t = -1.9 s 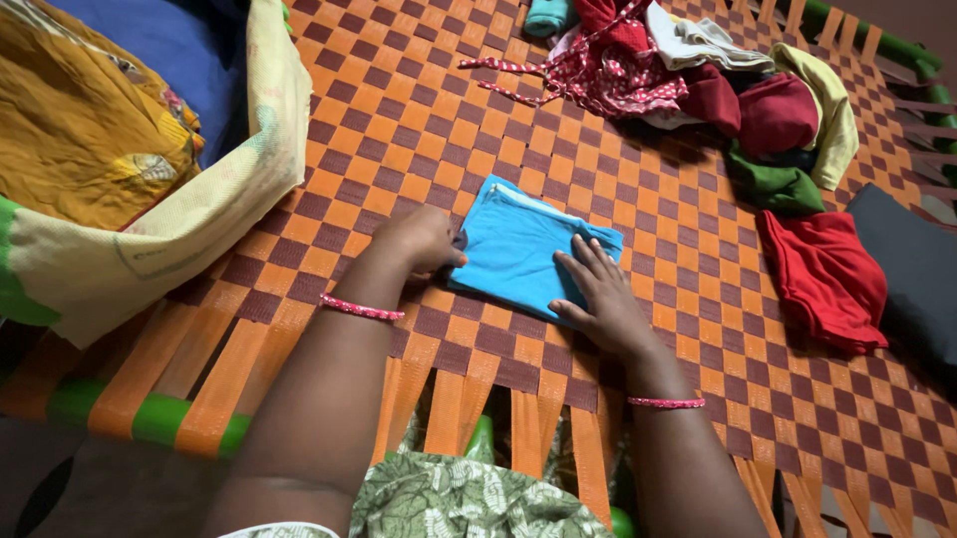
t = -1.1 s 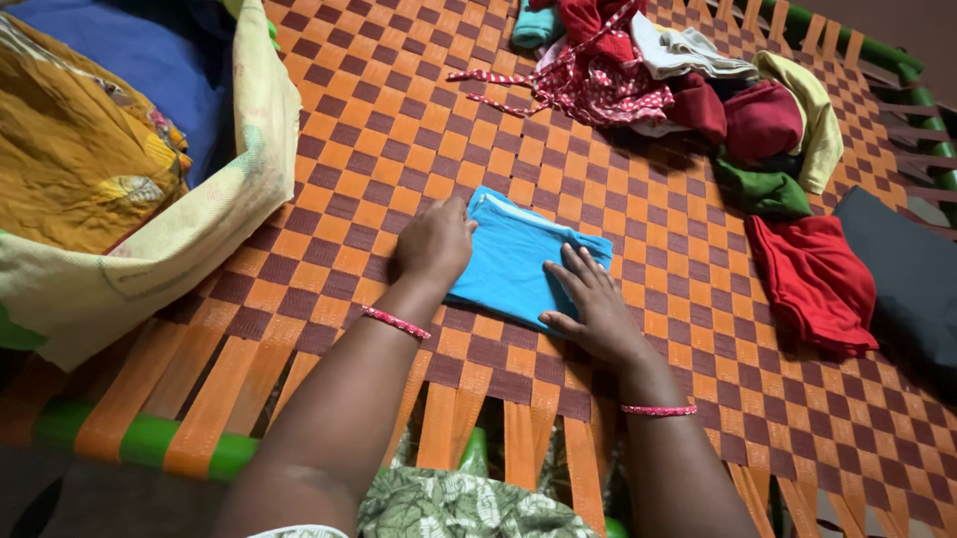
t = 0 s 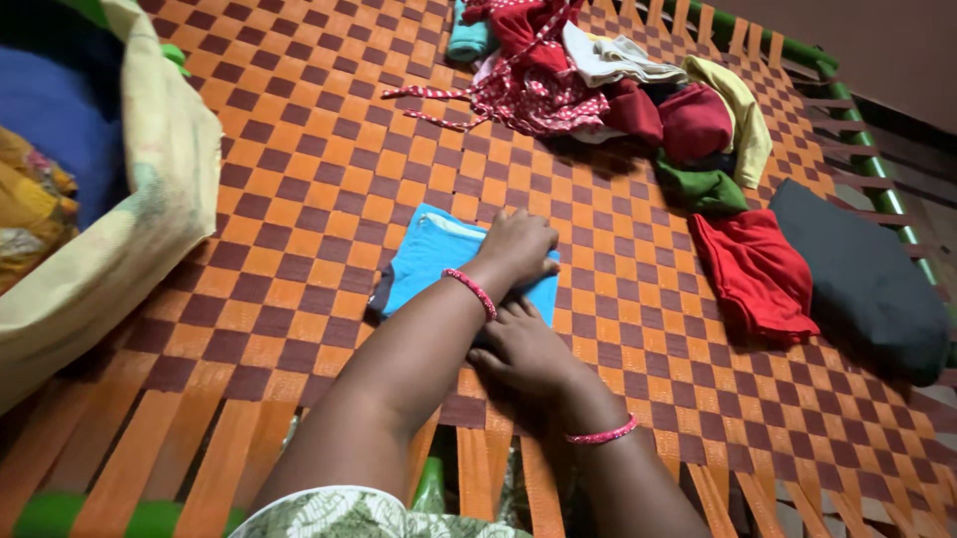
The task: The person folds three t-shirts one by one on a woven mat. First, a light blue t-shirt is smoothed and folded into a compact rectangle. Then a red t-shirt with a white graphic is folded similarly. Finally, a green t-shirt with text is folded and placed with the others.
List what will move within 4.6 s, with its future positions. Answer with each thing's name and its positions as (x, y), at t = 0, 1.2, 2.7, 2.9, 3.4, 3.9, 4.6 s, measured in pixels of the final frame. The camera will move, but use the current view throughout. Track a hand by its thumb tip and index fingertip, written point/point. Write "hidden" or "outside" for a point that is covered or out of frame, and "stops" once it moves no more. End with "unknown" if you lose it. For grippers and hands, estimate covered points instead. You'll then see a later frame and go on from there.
light blue t-shirt: (471, 272) (452, 289) stops
left hand: (554, 266)/(548, 249) (474, 308)/(480, 262) (470, 289)/(455, 235) (455, 277)/(418, 225) (479, 290)/(464, 240) (482, 288)/(445, 232) (440, 271)/(411, 218)
right hand: (474, 358)/(466, 319) (477, 305)/(471, 259) (477, 285)/(513, 242) (487, 283)/(533, 252) (475, 294)/(479, 246) (470, 287)/(518, 243) (491, 287)/(537, 249)

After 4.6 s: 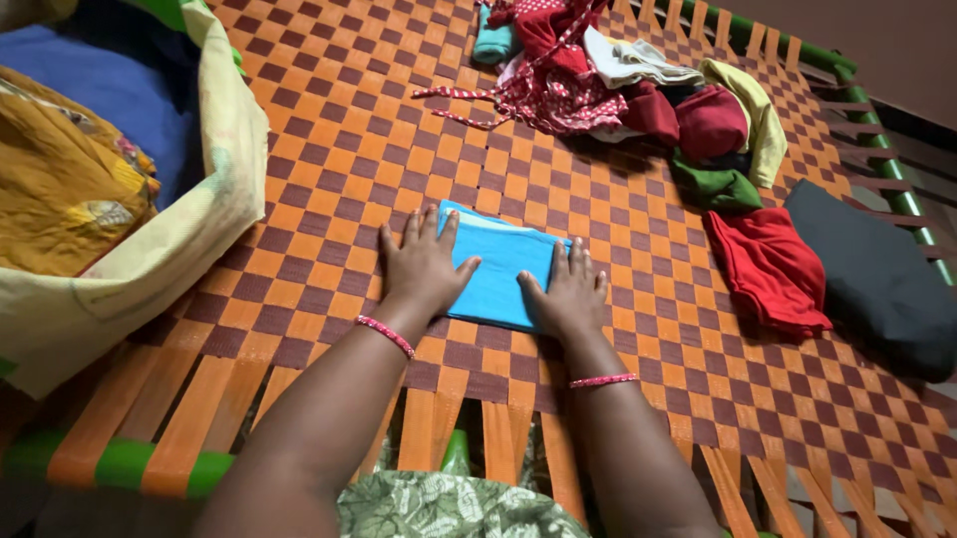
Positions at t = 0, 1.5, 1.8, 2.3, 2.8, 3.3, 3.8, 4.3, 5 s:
light blue t-shirt: (501, 271) (762, 365) (775, 374) (851, 422) (811, 446) stops
red t-shirt with white graphic: (767, 269) (767, 269) (767, 269) (767, 269) (770, 261) (575, 258) (561, 266) (530, 286) (509, 277)
left hand: (478, 260)/(451, 210) (451, 252)/(447, 232) (450, 252)/(447, 232) (449, 256)/(446, 235) (448, 259)/(446, 237) (497, 309)/(496, 247) (443, 237)/(451, 199) (421, 252)/(415, 233) (418, 201)/(397, 146)
right hand: (523, 277)/(567, 243) (697, 394)/(717, 352) (670, 383)/(675, 342) (750, 384)/(777, 356) (709, 324)/(720, 314) (536, 308)/(525, 265) (708, 293)/(720, 240) (675, 293)/(681, 267) (628, 302)/(636, 275)

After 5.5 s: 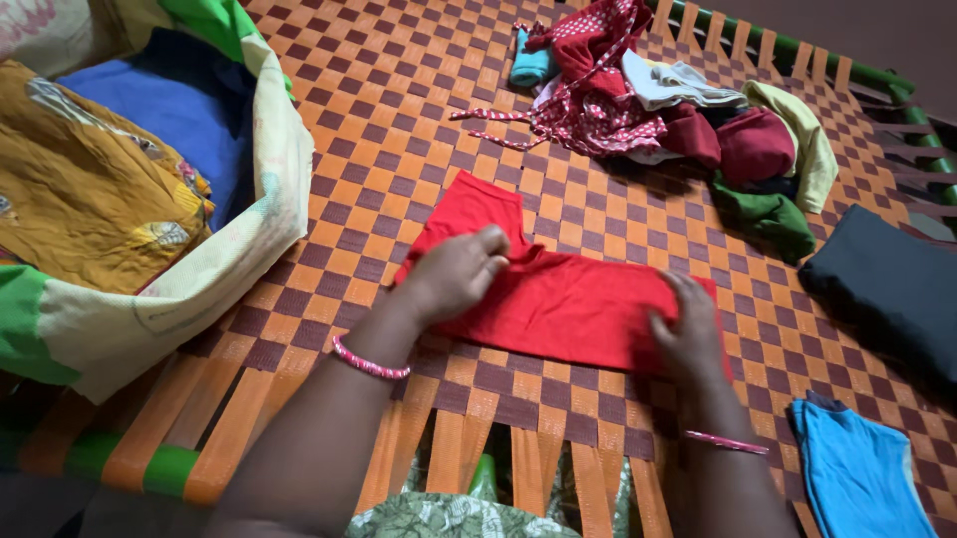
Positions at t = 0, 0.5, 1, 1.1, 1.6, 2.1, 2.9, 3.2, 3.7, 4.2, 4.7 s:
red t-shirt with white graphic: (561, 300) (563, 300) (542, 299) (554, 325) (586, 338) outside (563, 228) (570, 266) (576, 284) stops
left hand: (506, 260)/(499, 259) (501, 319)/(484, 259) (352, 222)/(375, 209) (356, 222)/(393, 205) (398, 188)/(430, 180) unknown
right hand: (645, 313)/(661, 268) (637, 348)/(625, 316) (740, 411)/(719, 372) (772, 430)/(750, 398) (804, 394)/(775, 355) (935, 100)/outside (741, 326)/(740, 313) (755, 372)/(750, 357) (683, 340)/(681, 320) (598, 296)/(617, 264) (617, 283)/(634, 254)

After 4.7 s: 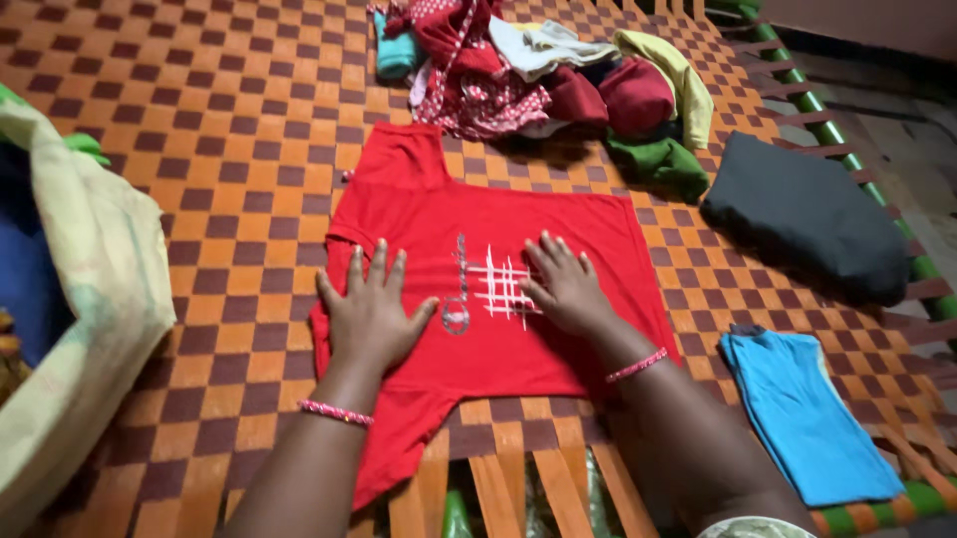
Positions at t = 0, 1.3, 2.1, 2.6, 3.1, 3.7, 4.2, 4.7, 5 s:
right hand: (535, 273)/(546, 237) (542, 258)/(555, 220) (474, 333)/(478, 273) (628, 258)/(659, 228) (448, 306)/(448, 251) (450, 280)/(437, 234) (498, 214)/(513, 178) (589, 230)/(613, 199) (478, 294)/(490, 248)

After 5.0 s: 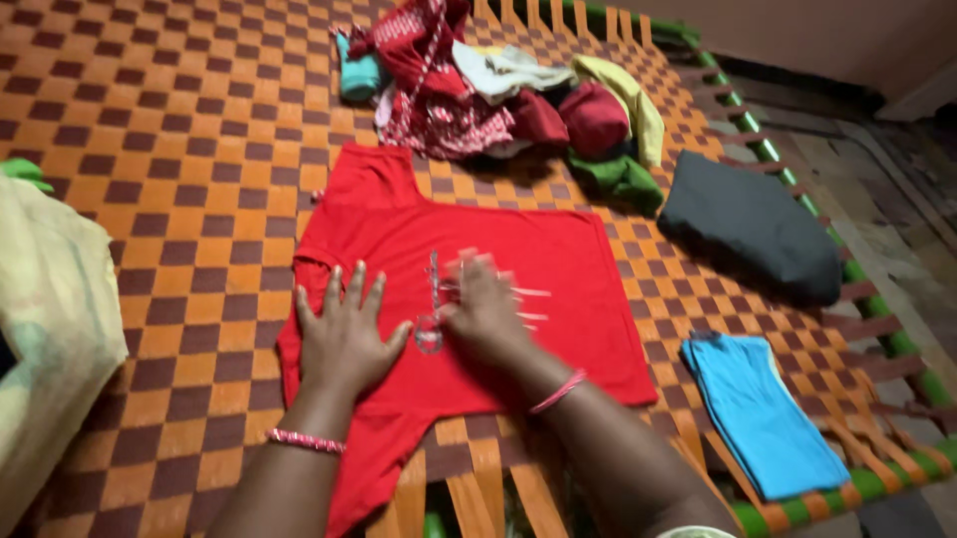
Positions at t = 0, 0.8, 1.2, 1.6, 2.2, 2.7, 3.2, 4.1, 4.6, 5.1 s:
left hand: (405, 324)/(375, 271) (411, 313)/(375, 265) (400, 333)/(344, 289) (292, 289)/(237, 251) (427, 262)/(400, 209) (449, 275)/(433, 218) (407, 247)/(399, 202) (530, 332)/(521, 288) (532, 333)/(522, 288) (515, 337)/(512, 284)
right hand: (448, 309)/(459, 263) (557, 310)/(580, 272) (556, 306)/(577, 269) (556, 308)/(576, 274) (569, 317)/(588, 282) (569, 321)/(588, 285) (564, 321)/(583, 280) (485, 432)/(475, 399) (495, 398)/(492, 375) (489, 398)/(484, 333)

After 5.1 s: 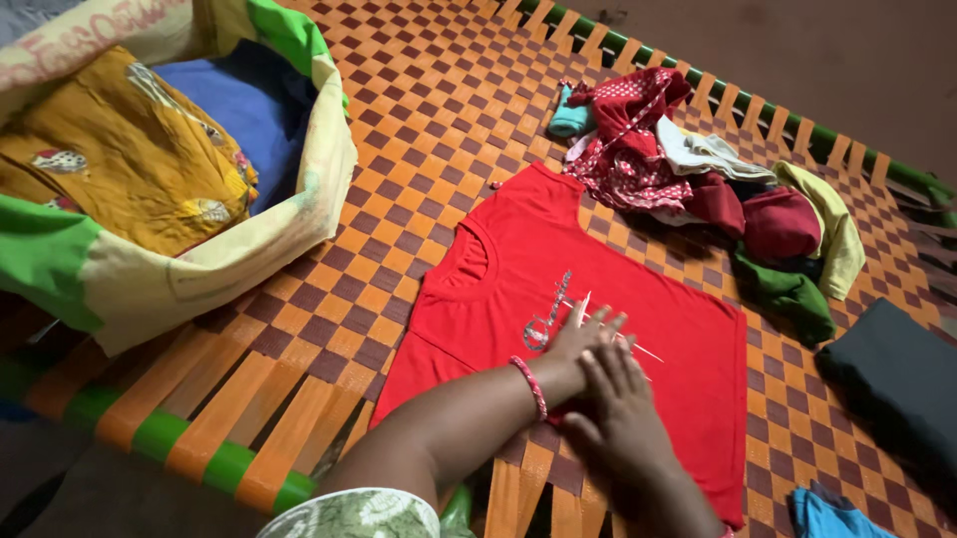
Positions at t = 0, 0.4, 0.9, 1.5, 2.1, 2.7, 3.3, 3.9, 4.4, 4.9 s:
left hand: (613, 379)/(630, 332) (493, 302)/(478, 252) (553, 308)/(555, 259) (527, 229)/(520, 185) (570, 232)/(557, 184) (522, 310)/(508, 256) (503, 298)/(492, 245) (503, 303)/(496, 256) stops
right hand: (567, 413)/(588, 353) (646, 378)/(671, 347) (655, 374)/(684, 346) (656, 383)/(686, 354) (658, 387)/(688, 358) (672, 386)/(706, 361) (554, 345)/(583, 304) (703, 334)/(749, 316) (630, 314)/(654, 283) (590, 324)/(620, 285)

